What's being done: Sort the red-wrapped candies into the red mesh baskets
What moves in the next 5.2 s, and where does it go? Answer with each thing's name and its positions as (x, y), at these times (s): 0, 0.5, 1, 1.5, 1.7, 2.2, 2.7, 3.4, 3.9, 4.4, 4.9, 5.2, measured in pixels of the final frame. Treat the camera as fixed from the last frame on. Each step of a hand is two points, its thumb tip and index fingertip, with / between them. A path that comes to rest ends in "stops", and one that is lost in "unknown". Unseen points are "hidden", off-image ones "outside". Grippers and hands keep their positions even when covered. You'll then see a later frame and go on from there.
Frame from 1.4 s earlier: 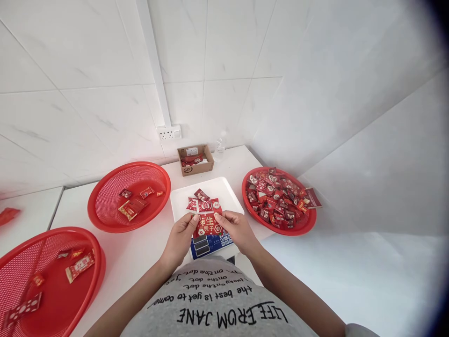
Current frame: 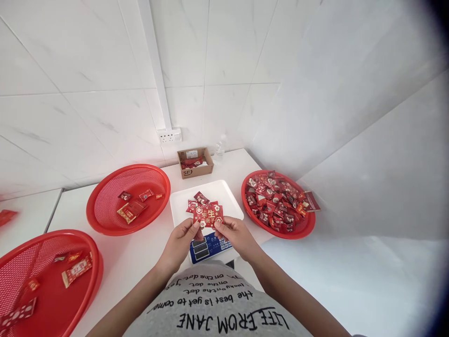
large red snack packet with gold characters: (208, 216) (211, 214) (206, 225) (209, 233) (210, 233) (210, 227) (204, 230) (210, 233) (210, 227) (214, 221) (210, 224) (210, 224)
left hand: (200, 222)/(202, 235) (202, 222)/(200, 210) (200, 221)/(204, 220) (213, 232)/(213, 231) (208, 226)/(208, 239) (209, 227)/(210, 236) (205, 225)/(207, 226) (210, 235)/(206, 242) (201, 220)/(203, 228) (208, 222)/(208, 227) (205, 220)/(203, 226) (204, 220)/(201, 230)
right hand: (214, 221)/(216, 232) (213, 223)/(213, 229) (220, 222)/(220, 215) (216, 223)/(219, 236) (216, 223)/(216, 235) (211, 231)/(209, 246) (207, 237)/(210, 247) (217, 219)/(217, 231) (220, 218)/(223, 230) (224, 212)/(224, 222) (219, 215)/(217, 221) (220, 215)/(220, 224)

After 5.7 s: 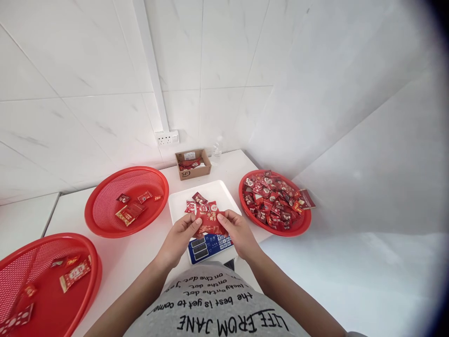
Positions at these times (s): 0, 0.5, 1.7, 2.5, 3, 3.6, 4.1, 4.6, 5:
large red snack packet with gold characters: (209, 223) (206, 223) (205, 226) (205, 228) (203, 225) (204, 220) (201, 216) (207, 227) (207, 221)
left hand: (203, 218)/(201, 229) (196, 214)/(196, 226) (203, 218)/(212, 223) (208, 223)/(208, 227) (202, 219)/(206, 219) (198, 215)/(202, 216) (197, 213)/(199, 208) (199, 215)/(197, 226) (200, 211)/(196, 223)
right hand: (217, 215)/(221, 224) (215, 218)/(224, 229) (211, 220)/(211, 231) (210, 223)/(210, 231) (211, 224)/(206, 229) (214, 221)/(213, 221) (221, 222)/(216, 211) (216, 216)/(220, 227) (218, 211)/(223, 223)

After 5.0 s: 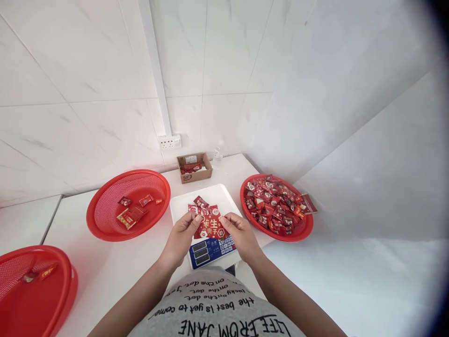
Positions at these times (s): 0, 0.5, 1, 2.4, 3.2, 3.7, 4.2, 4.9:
large red snack packet with gold characters: (210, 226) (209, 220) (208, 219) (207, 236) (203, 236) (199, 233) (201, 233) hidden
left hand: (203, 215)/(198, 228) (203, 218)/(206, 229) (196, 216)/(200, 230) (201, 223)/(199, 236) (198, 233)/(197, 225) (198, 232)/(197, 216) (201, 232)/(202, 214) (207, 232)/(207, 215)
right hand: (221, 215)/(225, 228) (215, 221)/(215, 232) (217, 220)/(221, 235) (215, 225)/(221, 234) (209, 229)/(211, 236) (205, 227)/(201, 215) (210, 232)/(203, 220) (207, 214)/(203, 204)

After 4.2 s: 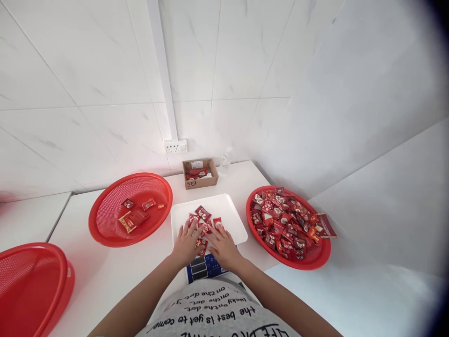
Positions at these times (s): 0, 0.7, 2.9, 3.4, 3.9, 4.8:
large red snack packet with gold characters: (201, 246) hidden (189, 239) stops
red mesh basket: (130, 210) (130, 210) hidden hidden (67, 218) (123, 211)
red candy packet with round white logo: (217, 223) (217, 223) (217, 223) (217, 223) (217, 223) (215, 233)
dark red candy packet: (203, 213) (205, 213) (212, 225) stops
bunch of red and gold snack packets: (136, 215) (136, 215) hidden (54, 302) stops
right hand: (209, 247)/(204, 233) (208, 227)/(205, 215) (222, 248)/(222, 232) (223, 248)/(222, 232) (222, 248)/(222, 232) (226, 235)/(223, 224)

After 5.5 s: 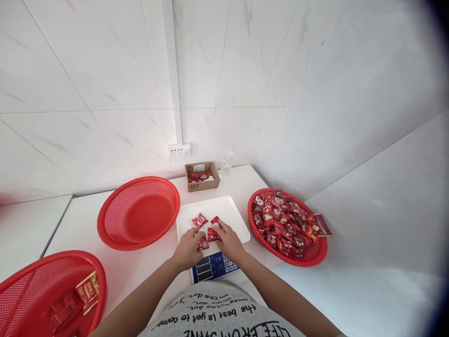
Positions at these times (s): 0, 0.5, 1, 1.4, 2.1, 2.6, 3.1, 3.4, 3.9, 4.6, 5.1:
large red snack packet with gold characters: (202, 242) (204, 227) (183, 213) (153, 219) stops
red and white candy packet: (199, 221) (201, 217) (183, 206) (159, 199) stops
red and white candy packet: (212, 235) (222, 233) (222, 233) (222, 233) (206, 230) (179, 219) (159, 211) stops
red candy packet with round white logo: hidden hidden hidden hidden (216, 233) (219, 235) (205, 244) (201, 249) (200, 262) (150, 218) (146, 222)
dark red candy packet: (217, 222) (226, 219) (226, 220) (226, 219) (229, 223) (229, 223) (229, 223) (227, 224) (208, 248) (153, 214) (150, 194)
left hand: (196, 250)/(204, 237) (202, 227)/(206, 220) (184, 216)/(184, 203) (162, 226)/(165, 220) (211, 227)/(208, 226) (181, 217)/(181, 217) (209, 239)/(208, 239) (205, 243)/(204, 241) (210, 242)/(210, 247) (150, 214)/(148, 210) unknown
right hand: (218, 241)/(211, 228) (230, 238)/(221, 226) (230, 239)/(222, 226) (230, 239)/(222, 227) (215, 239)/(212, 237) (218, 241)/(216, 239) (219, 242)/(213, 236) (230, 230)/(228, 219) (211, 254)/(205, 243) (224, 259)/(218, 250) (247, 250)/(242, 240)

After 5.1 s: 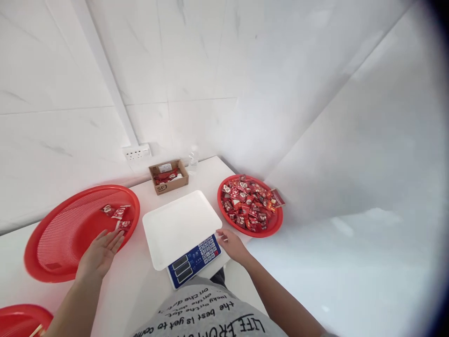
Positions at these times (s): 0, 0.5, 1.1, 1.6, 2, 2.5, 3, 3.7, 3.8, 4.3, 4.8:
bright red candy packet with black and white label: hidden hidden hidden hidden (190, 234) (183, 231) (186, 234) (189, 239) (189, 238) (192, 235) (179, 225)
handful of red candies: hidden hidden hidden (248, 206) (205, 234) (202, 240) (205, 235) (206, 233) (206, 233) (209, 229) (207, 235)
right hand: (219, 240)/(215, 232) (237, 220)/(238, 214) (245, 211)/(248, 209) (243, 206)/(247, 205) (199, 238)/(195, 231) (192, 237)/(192, 234) (195, 230)/(200, 233) (195, 233)/(201, 229) (196, 232)/(201, 229) (199, 229)/(203, 228) (201, 227)/(203, 230)

